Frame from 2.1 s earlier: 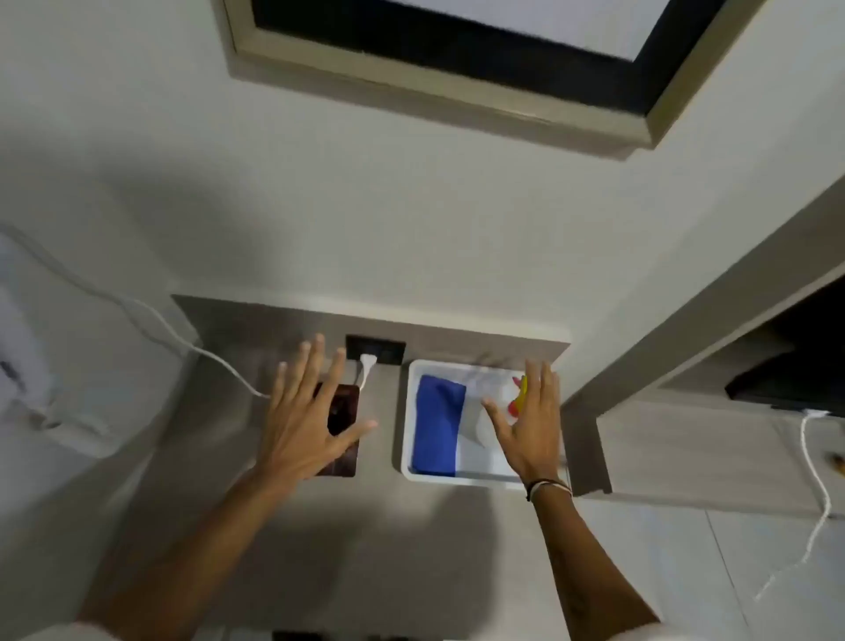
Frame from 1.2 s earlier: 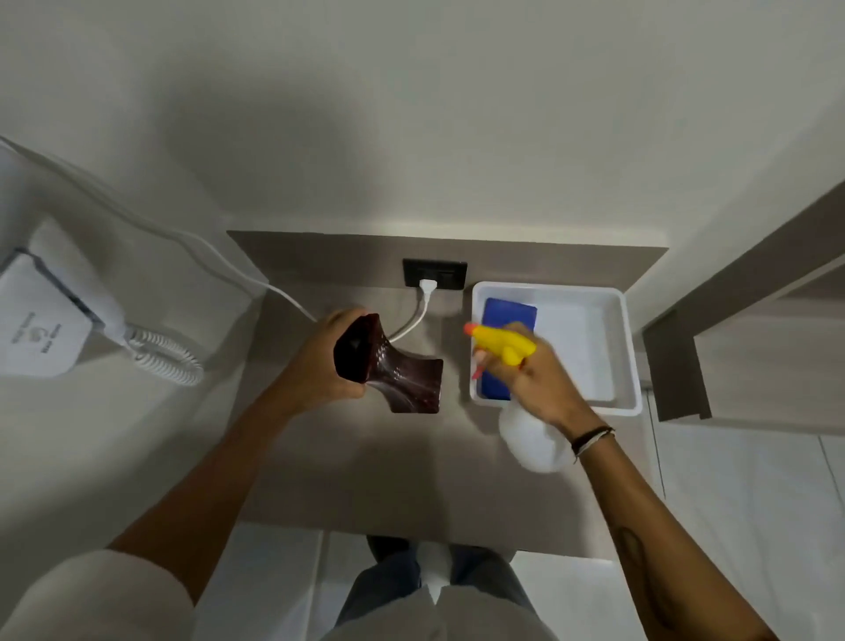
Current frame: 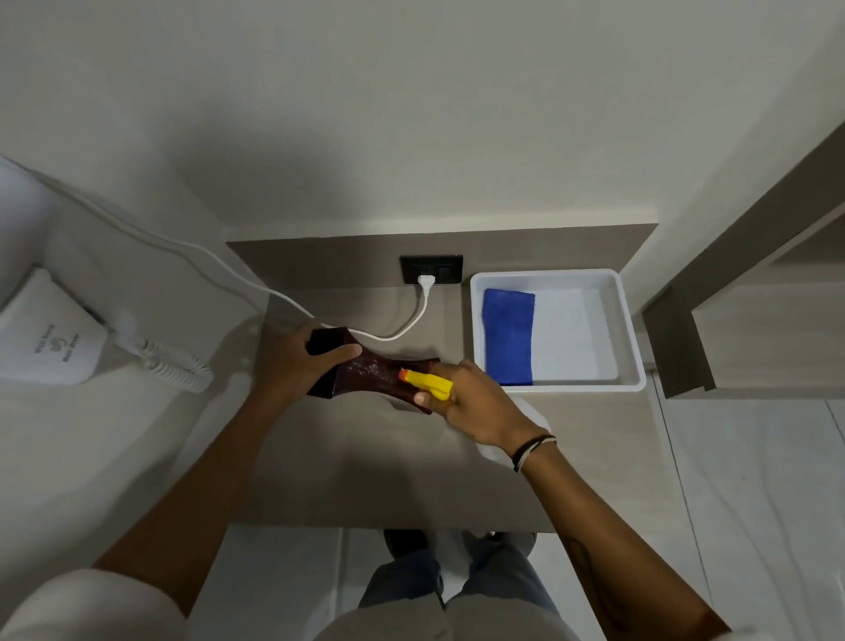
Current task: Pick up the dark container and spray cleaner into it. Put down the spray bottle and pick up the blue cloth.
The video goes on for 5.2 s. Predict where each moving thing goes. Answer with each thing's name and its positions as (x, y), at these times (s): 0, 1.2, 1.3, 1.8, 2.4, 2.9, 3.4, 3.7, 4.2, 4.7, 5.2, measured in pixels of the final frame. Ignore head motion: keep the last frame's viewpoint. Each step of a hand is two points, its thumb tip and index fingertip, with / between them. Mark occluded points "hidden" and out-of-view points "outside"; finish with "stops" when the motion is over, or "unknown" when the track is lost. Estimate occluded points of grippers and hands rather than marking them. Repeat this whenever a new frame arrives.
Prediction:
white spray bottle with yellow trigger head: (479, 412) (458, 417) (460, 415) (522, 431) (507, 430) (455, 411) (513, 437) (513, 425) (560, 352) (581, 313) (580, 316)
left hand: (360, 349)/(340, 329) (357, 353)/(334, 363) (357, 353)/(335, 360) (364, 369)/(346, 316) (354, 399)/(344, 326) (362, 338)/(334, 356) (369, 342)/(341, 361) (370, 342)/(341, 358) (386, 347)/(330, 343) (409, 344)/(331, 332) (410, 342)/(337, 345)
right hand: (415, 394)/(420, 376) (385, 404)/(396, 385) (389, 399)/(407, 386) (445, 409)/(469, 410) (437, 401)/(454, 403) (382, 395)/(399, 378) (438, 416)/(454, 405) (479, 394)/(482, 390) (543, 310)/(556, 296) (583, 289)/(593, 277) (582, 291)/(593, 282)

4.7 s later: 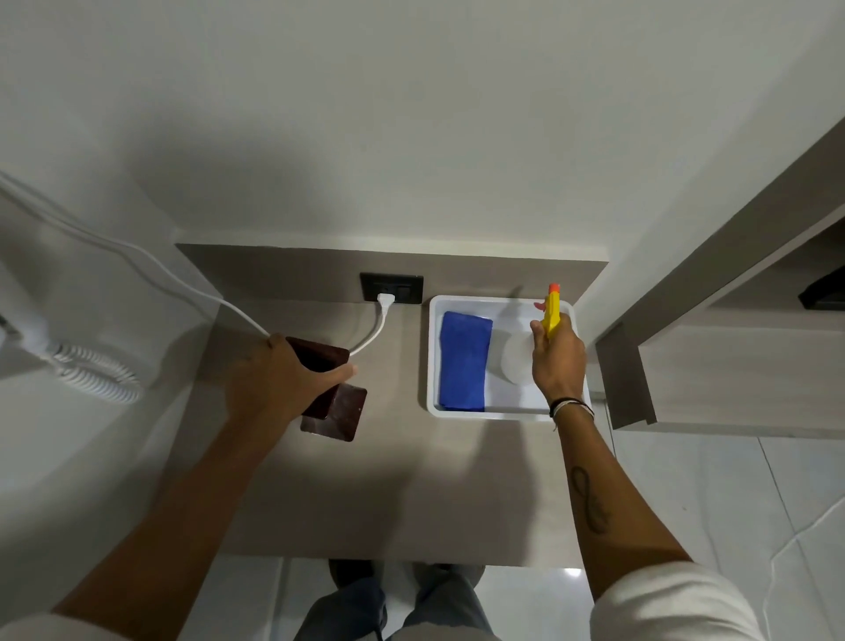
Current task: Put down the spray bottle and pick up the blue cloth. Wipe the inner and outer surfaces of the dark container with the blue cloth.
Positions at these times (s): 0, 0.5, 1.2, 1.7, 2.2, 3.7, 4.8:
dark red hourglass-shaped container: (330, 393) (328, 395) (329, 395) (334, 386) (332, 400) (313, 427) (307, 431)
blue cloth: (463, 361) (463, 361) (463, 361) (463, 361) (464, 361) (270, 439) (379, 445)
left hand: (357, 364)/(277, 346) (358, 362)/(282, 361) (357, 363)/(268, 337) (363, 400)/(328, 331) (329, 430)/(321, 349) (275, 448)/(280, 385) (281, 419)/(274, 372)
right hand: (535, 319)/(545, 309) (534, 322)/(546, 313) (445, 365)/(455, 327) (438, 361)/(456, 325) (478, 338)/(471, 324) (281, 470)/(281, 398) (393, 431)/(398, 394)

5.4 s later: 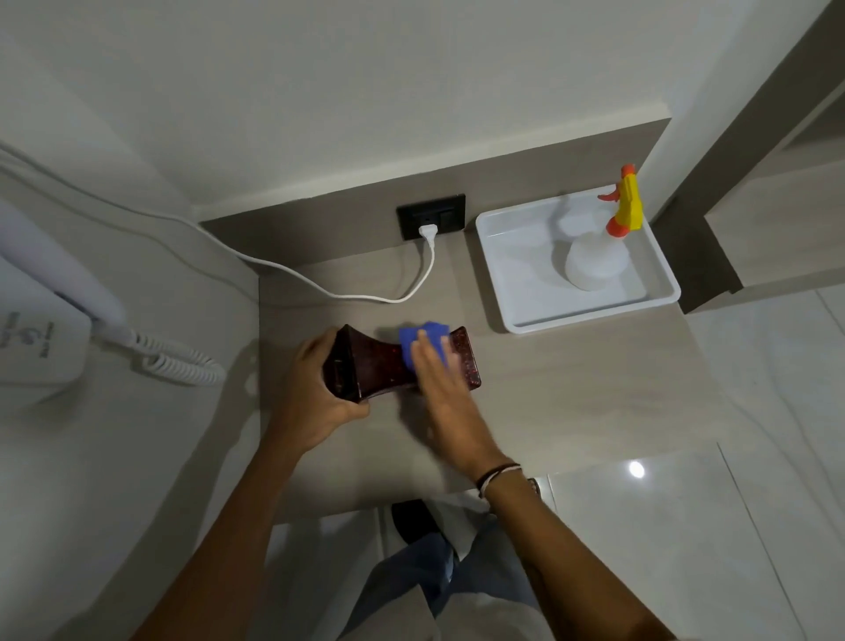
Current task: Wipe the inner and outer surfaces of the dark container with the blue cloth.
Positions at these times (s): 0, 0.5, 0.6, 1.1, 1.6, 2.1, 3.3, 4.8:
dark red hourglass-shaped container: (396, 365) (402, 364) (405, 362) (401, 360) (411, 355) (415, 354) (402, 357) (396, 352)
blue cloth: (426, 354) (459, 353) (404, 359) (486, 404) (485, 382) (443, 367) (492, 386) (416, 340)
left hand: (367, 414)/(343, 339) (372, 412)/(347, 337) (375, 405)/(353, 336) (382, 384)/(360, 344) (404, 403)/(361, 316) (394, 394)/(364, 324) (389, 374)/(359, 340) (369, 392)/(348, 336)
right hand: (444, 405)/(421, 338) (463, 393)/(456, 331) (420, 409)/(398, 333) (496, 394)/(492, 345) (490, 366)/(476, 332) (448, 381)/(452, 316) (503, 380)/(498, 331) (429, 394)/(411, 328)

